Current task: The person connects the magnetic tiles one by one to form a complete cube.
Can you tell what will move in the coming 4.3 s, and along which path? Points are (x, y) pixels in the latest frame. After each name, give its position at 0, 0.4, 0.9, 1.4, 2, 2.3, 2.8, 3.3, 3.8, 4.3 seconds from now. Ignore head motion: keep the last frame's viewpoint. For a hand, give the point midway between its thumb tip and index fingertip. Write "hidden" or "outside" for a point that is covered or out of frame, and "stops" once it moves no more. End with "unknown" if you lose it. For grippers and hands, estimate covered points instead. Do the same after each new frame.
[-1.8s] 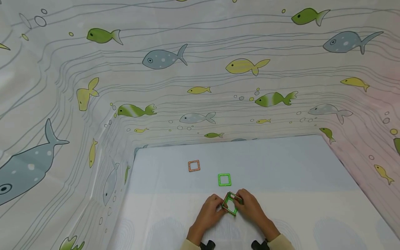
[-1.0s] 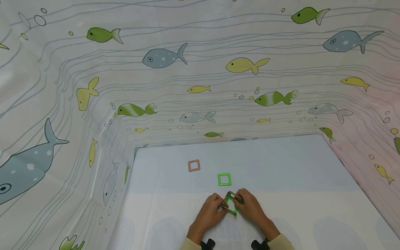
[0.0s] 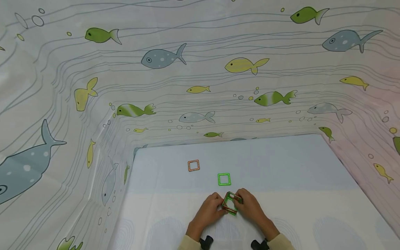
left hand: (223, 210) (223, 211) (223, 210) (223, 210) (218, 207) (218, 201) (221, 201) stops
right hand: (232, 202) (232, 202) (232, 202) (231, 202) (231, 201) (230, 201) (225, 202) (230, 198) (221, 176) (195, 164)

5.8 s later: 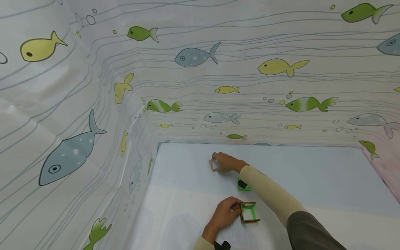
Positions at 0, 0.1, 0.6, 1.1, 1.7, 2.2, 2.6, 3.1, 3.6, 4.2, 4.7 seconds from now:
orange square magnetic tile: (214, 165) (215, 164) (226, 157) (253, 168) (269, 193) (265, 198) (263, 202) (261, 203) (260, 203) stops
right hand: (210, 165) (210, 165) (225, 156) (253, 169) (270, 199) (266, 205) (264, 209) (262, 211) (260, 212) stops

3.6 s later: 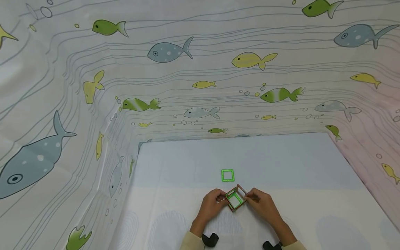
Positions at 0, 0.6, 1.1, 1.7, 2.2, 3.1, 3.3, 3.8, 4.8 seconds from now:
right hand: (242, 200) (241, 201) (241, 203) (239, 205) (238, 203) (238, 193) stops

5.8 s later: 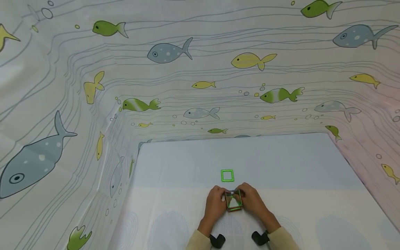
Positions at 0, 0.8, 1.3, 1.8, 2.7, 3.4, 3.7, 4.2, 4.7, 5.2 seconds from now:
green square magnetic tile: (227, 176) (227, 176) (227, 176) (227, 176) (227, 176) (227, 175) (228, 174) (236, 173) (245, 177) (240, 187)
right hand: (232, 196) (230, 197) (229, 197) (230, 197) (235, 193) (222, 175) (222, 176) (230, 175) (238, 178) (234, 189)

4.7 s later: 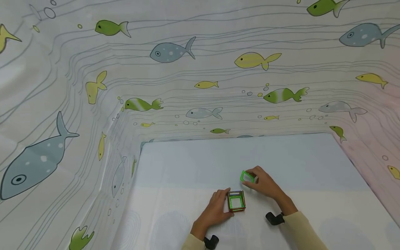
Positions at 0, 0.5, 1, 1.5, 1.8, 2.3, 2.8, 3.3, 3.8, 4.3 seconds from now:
green square magnetic tile: (248, 178) (243, 189) (238, 197) stops
right hand: (241, 179) (237, 190) (231, 199) (232, 201) (231, 201) (231, 201) (231, 200) (231, 200) (235, 199) (240, 199)

